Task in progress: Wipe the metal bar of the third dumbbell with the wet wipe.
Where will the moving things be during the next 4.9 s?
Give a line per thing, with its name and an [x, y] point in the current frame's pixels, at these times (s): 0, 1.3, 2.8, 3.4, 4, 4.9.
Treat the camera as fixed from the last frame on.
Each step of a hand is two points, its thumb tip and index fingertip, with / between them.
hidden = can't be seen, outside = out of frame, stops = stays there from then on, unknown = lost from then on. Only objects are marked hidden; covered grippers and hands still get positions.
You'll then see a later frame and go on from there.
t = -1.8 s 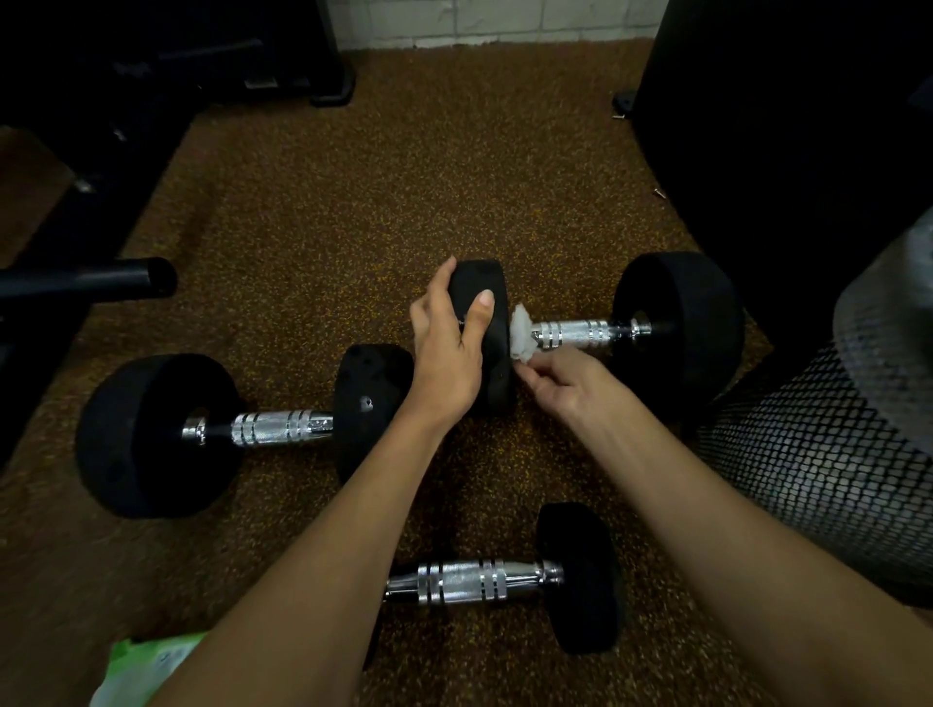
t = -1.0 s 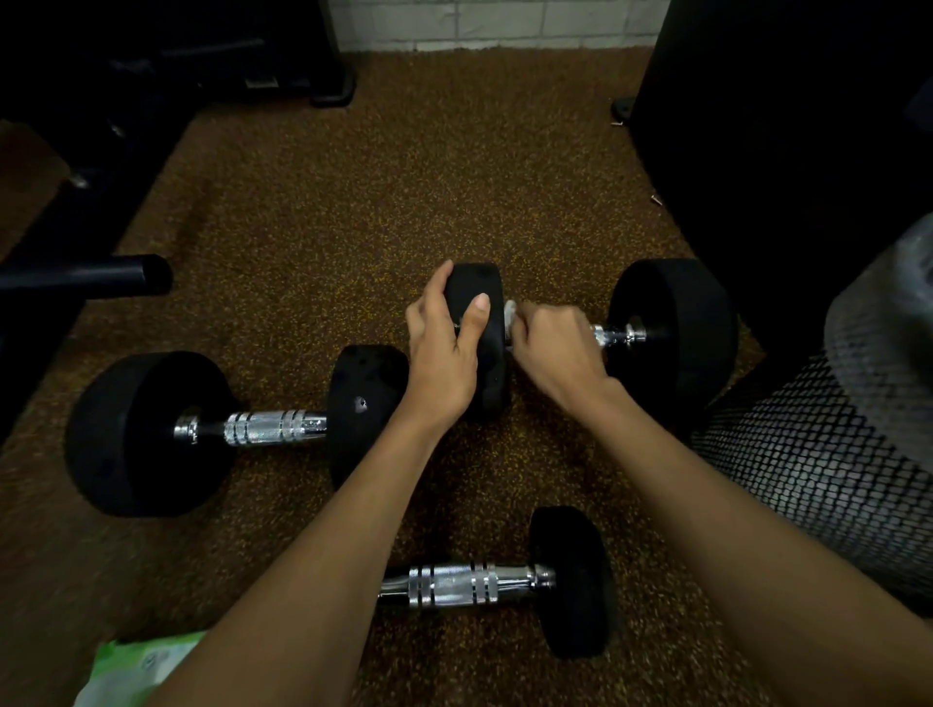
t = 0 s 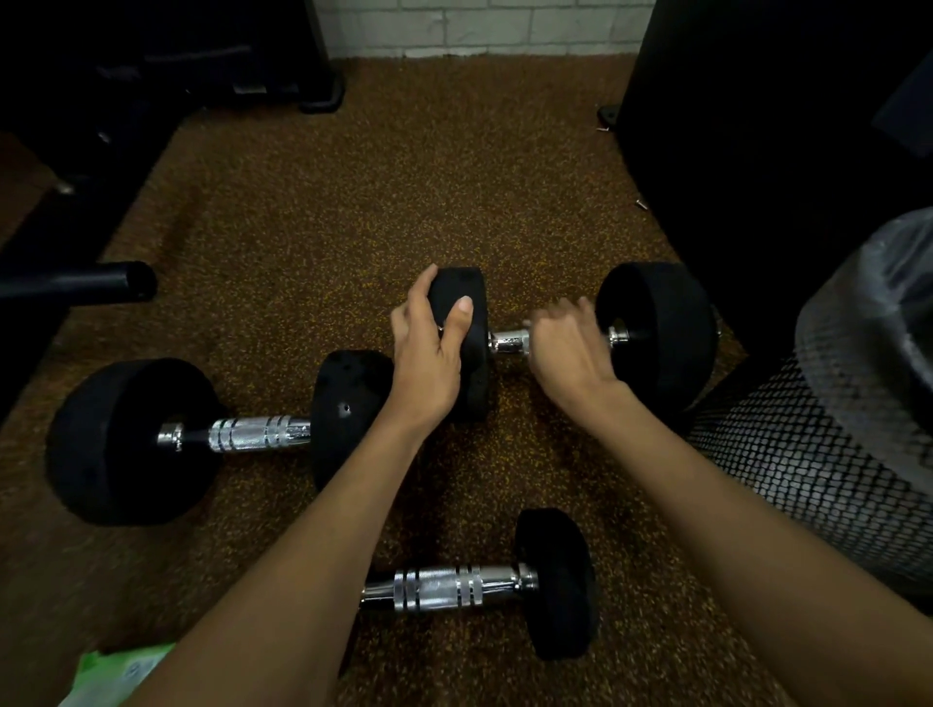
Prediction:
white wet wipe: hidden hidden [573, 325] [581, 321] [583, 353] hidden
right hand: [536, 337]/[534, 315] [559, 334]/[560, 335] [583, 353]/[601, 349] [572, 360]/[570, 341] [579, 367]/[574, 354] [579, 355]/[570, 321]

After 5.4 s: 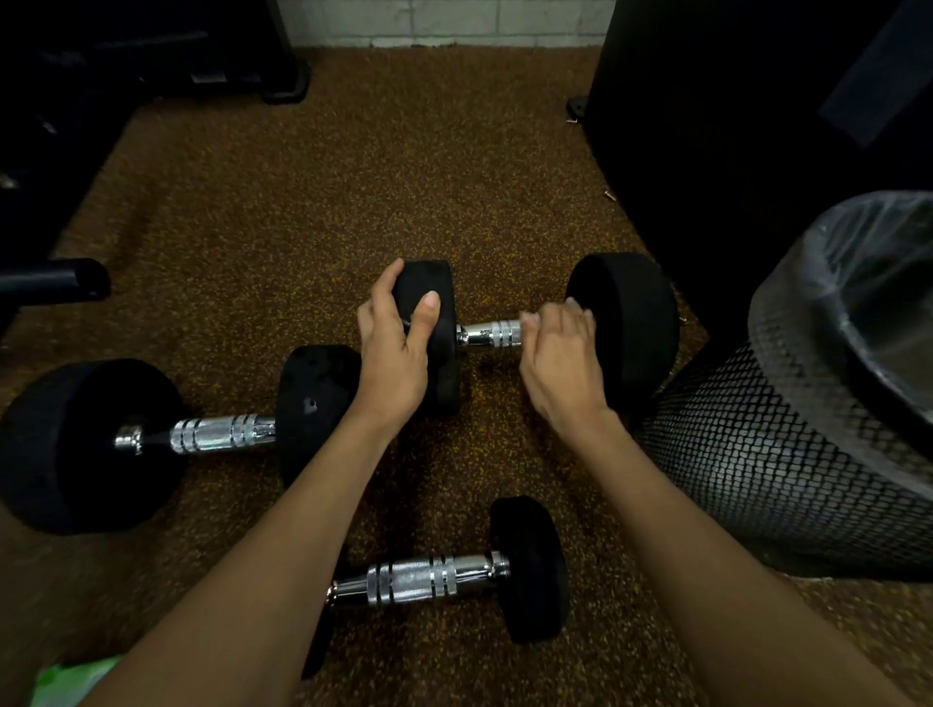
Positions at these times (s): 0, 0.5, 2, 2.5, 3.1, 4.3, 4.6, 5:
white wet wipe: hidden hidden [471, 331] [465, 354] [532, 329] [469, 331] [472, 354] [476, 354]
right hand: [532, 315]/[540, 322] [522, 301]/[533, 328] [483, 331]/[475, 321] [489, 382]/[468, 331] [558, 340]/[546, 294] [469, 319]/[459, 312] [490, 363]/[472, 346] [488, 365]/[471, 341]

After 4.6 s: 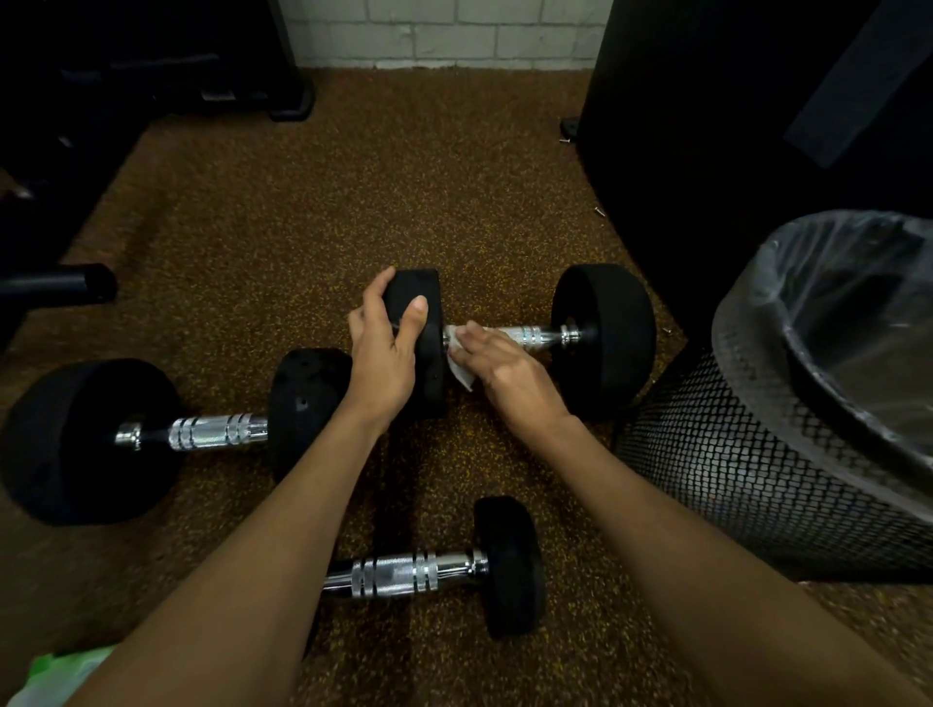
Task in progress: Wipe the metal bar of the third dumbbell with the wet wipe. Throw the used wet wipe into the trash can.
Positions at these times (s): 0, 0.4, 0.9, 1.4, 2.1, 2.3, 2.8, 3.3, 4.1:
white wet wipe: [459, 359] [463, 359] [469, 355] [463, 351] [497, 366] [515, 347] [522, 345] [529, 396] [744, 169]
left hand: [418, 297]/[389, 265] [419, 299]/[389, 265] [419, 298]/[388, 265] [420, 297]/[389, 263] [419, 298]/[391, 266] [419, 296]/[390, 264] [419, 294]/[390, 263] [423, 298]/[388, 271] [699, 96]/[700, 161]
right hand: [476, 367]/[460, 352] [474, 369]/[458, 347] [480, 343]/[471, 333] [475, 333]/[470, 327] [512, 359]/[509, 353] [534, 336]/[536, 308] [548, 332]/[548, 304] [547, 381]/[536, 343] [824, 68]/[792, 55]

